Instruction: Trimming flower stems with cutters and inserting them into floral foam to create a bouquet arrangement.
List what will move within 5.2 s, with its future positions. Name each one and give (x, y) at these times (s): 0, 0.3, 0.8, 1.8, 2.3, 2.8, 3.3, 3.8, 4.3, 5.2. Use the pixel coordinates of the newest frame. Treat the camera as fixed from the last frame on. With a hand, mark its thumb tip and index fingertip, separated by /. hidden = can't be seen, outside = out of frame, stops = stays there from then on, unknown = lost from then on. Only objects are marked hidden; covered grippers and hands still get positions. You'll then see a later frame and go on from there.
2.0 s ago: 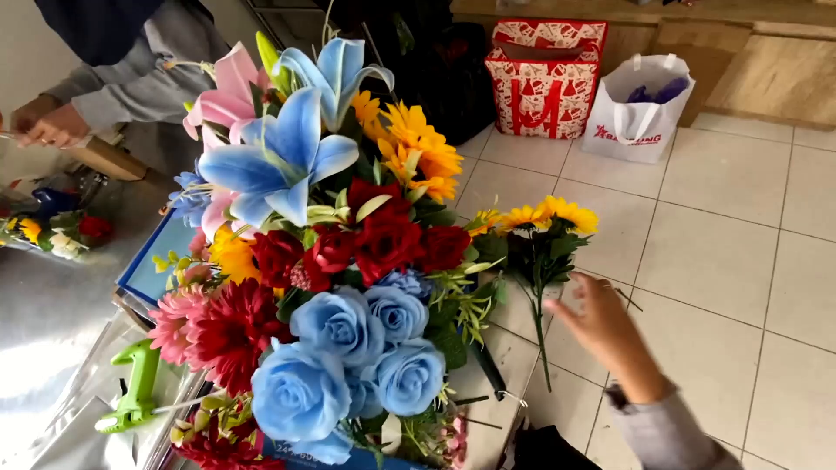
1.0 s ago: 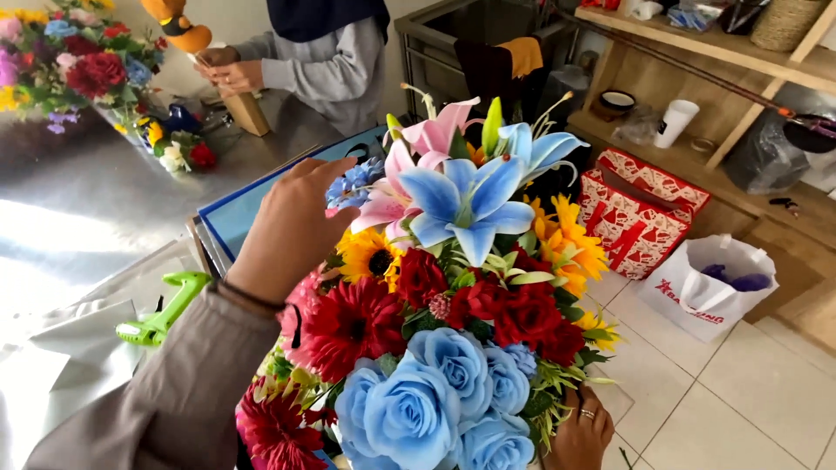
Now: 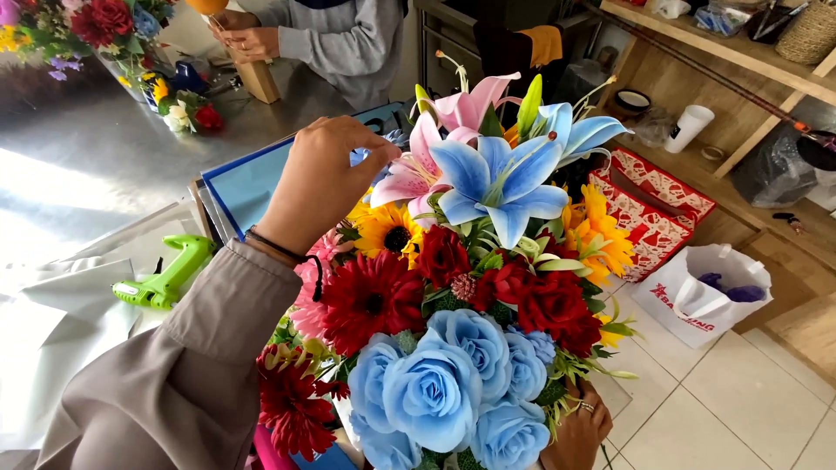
pink lily stem with bud and leaves: (451, 131) (451, 131) (451, 131) (451, 131) (451, 131) (461, 120) (460, 144) (483, 127) outside (90, 373)
blue lily stem: (520, 167) (520, 167) (520, 167) (509, 101) (517, 155) (517, 155) (540, 243) (563, 255) (570, 248) hidden
left hand: (395, 149)/(394, 151) (400, 157)/(403, 155) (418, 145)/(416, 137) (409, 153)/(412, 148) (320, 136)/(328, 103) (449, 169)/(447, 116) (467, 144)/(424, 113) (455, 96)/(474, 78) unknown
right hand: (544, 403)/(568, 376) (538, 405)/(567, 377) (535, 408)/(570, 379) (572, 404)/(583, 377) unknown

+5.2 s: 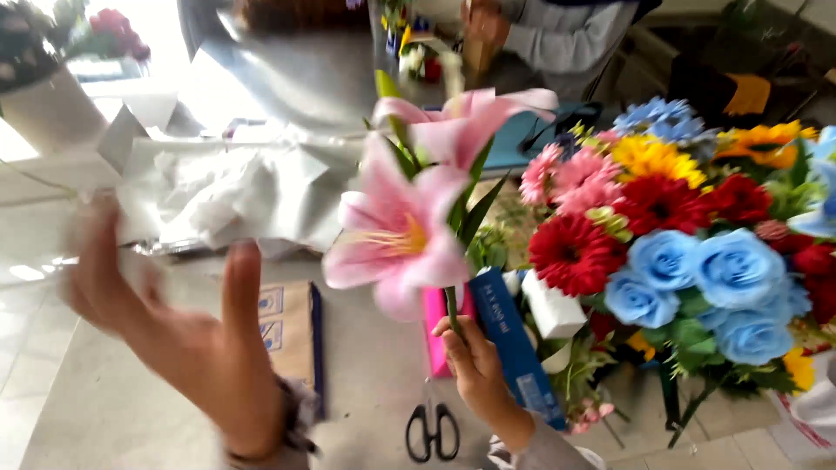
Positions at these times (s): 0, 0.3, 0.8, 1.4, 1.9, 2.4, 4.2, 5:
pink lily stem with bud and leaves: (444, 183) (367, 255) (364, 282) (347, 286) (334, 301) (325, 306) (301, 309) (293, 297)
green-handled black cutters: (669, 389) (669, 389) (669, 389) (669, 389) (669, 389) (680, 382) (377, 431) (330, 418)
left hand: (269, 250)/(147, 223) (371, 357)/(323, 322) (330, 362)/(332, 348) (341, 384)/(350, 365) (323, 389)/(325, 366) (313, 391)/(317, 364) (290, 381)/(316, 339) (303, 387)/(323, 386)
right hand: (448, 337)/(435, 341) (394, 400)/(386, 399) (352, 427)/(352, 441) (345, 408)/(334, 423) (524, 453)/(527, 445) (667, 395)/(708, 417) (404, 450)/(376, 445) (323, 443)/(365, 384)

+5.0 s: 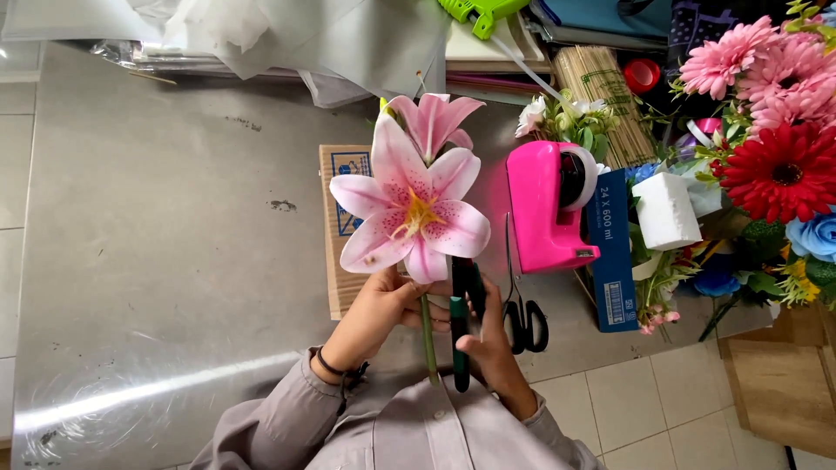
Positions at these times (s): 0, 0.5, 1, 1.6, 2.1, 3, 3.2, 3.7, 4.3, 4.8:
pink lily stem with bud and leaves: (425, 170) (427, 158) (483, 163) (518, 155) (442, 175) (437, 141) (454, 130) (461, 133) (520, 152) (458, 149)
green-handled black cutters: (464, 313) (500, 340) (518, 320) (503, 317) (468, 319) (490, 321) (488, 333) (481, 328) (475, 331) (475, 322)
left hand: (427, 278)/(444, 277) (433, 266)/(441, 240) (433, 328)/(487, 257) (447, 326)/(501, 284) (404, 303)/(407, 223) (373, 261)/(385, 265) (391, 276)/(404, 263) (428, 315)/(423, 312) (424, 294)/(441, 266) (437, 295)/(435, 280)
right hand: (468, 340)/(471, 274) (496, 376)/(508, 301) (501, 362)/(525, 327) (505, 375)/(522, 328) (473, 354)/(475, 306) (492, 374)/(511, 313) (492, 381)/(515, 308) (482, 383)/(496, 295) (471, 393)/(470, 311) (465, 364)/(480, 320)

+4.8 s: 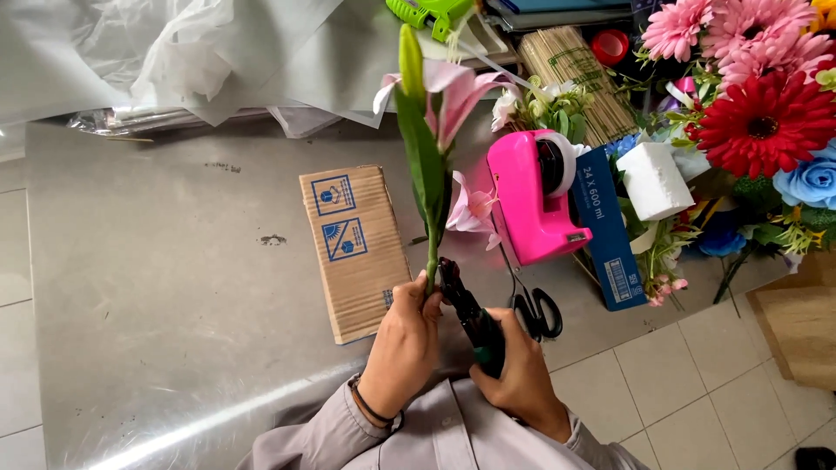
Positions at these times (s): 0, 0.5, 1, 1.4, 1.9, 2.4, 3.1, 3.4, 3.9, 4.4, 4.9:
pink lily stem with bud and leaves: (428, 157) (428, 172) (309, 243) (348, 249) (361, 263) (377, 307) (354, 249) (361, 286) (400, 289) (435, 305) (434, 318)
green-handled black cutters: (475, 324) (465, 312) (459, 331) (482, 311) stops
left hand: (432, 303)/(428, 289) (412, 288)/(429, 271) (440, 302)/(443, 302) (466, 316)/(469, 307) (445, 316)/(458, 287) (458, 325)/(472, 308) (449, 343)/(454, 327) (495, 331)/(495, 307) (575, 356)/(539, 349) (620, 355)/(601, 352) (562, 304)/(550, 301)
right hand: (473, 366)/(482, 320) (471, 361)/(489, 299) (458, 358)/(483, 290) (470, 342)/(470, 322) (457, 347)/(449, 333) (458, 354)/(457, 338) (496, 330)/(509, 333) (538, 341)/(535, 332) (658, 362)/(648, 363) (748, 368)/(700, 360) (694, 226)/(687, 230)

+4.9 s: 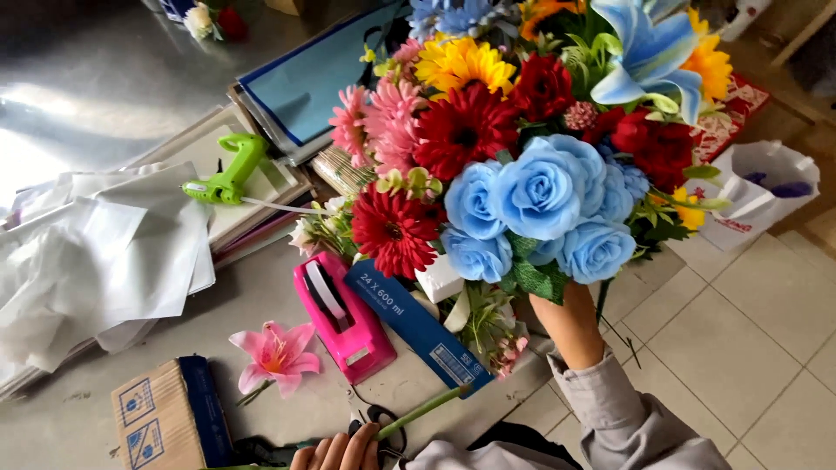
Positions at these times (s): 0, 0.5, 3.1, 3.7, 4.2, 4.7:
pink lily stem with bud and leaves: (333, 450) outside outside stops
yellow utility knife: hidden hidden hidden hidden (615, 365) (583, 411)
white wrapping paper sheets: (85, 268) (85, 268) (105, 264) (128, 275) (117, 270) (115, 273)
left hand: (370, 432)/(370, 427) (319, 469)/(326, 450) (122, 270)/(133, 272) (155, 304)/(153, 275) (147, 276)/(151, 268) (133, 283)/(149, 266)
right hand: (517, 277)/(523, 276) (436, 172)/(448, 150) unknown

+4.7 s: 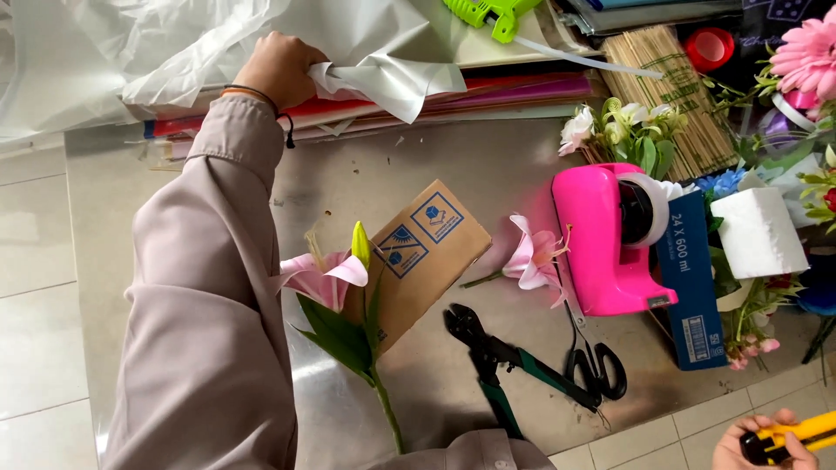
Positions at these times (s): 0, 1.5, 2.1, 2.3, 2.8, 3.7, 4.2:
pink lily stem with bud and leaves: (342, 320) (342, 320) (325, 304) (284, 316) (402, 325) outside outside
pink lily bloom on short stalk: (533, 257) (533, 257) (533, 257) (525, 247) (809, 373) outside outside
yellow utility knife: (794, 436) (700, 399) (502, 314) (502, 314) (502, 314) (502, 314) hidden
white wrapping paper sheets: (235, 52) (239, 28) stops
left hand: (310, 82)/(329, 69) (322, 247)/(348, 201) (393, 390)/(397, 381) (380, 395)/(385, 372) (540, 389)/(539, 343) outside outside
right hand: (786, 430)/(800, 430) (714, 450)/(735, 422) (531, 328)/(564, 292) (526, 283)/(540, 272) (795, 394)/(821, 392) outside outside

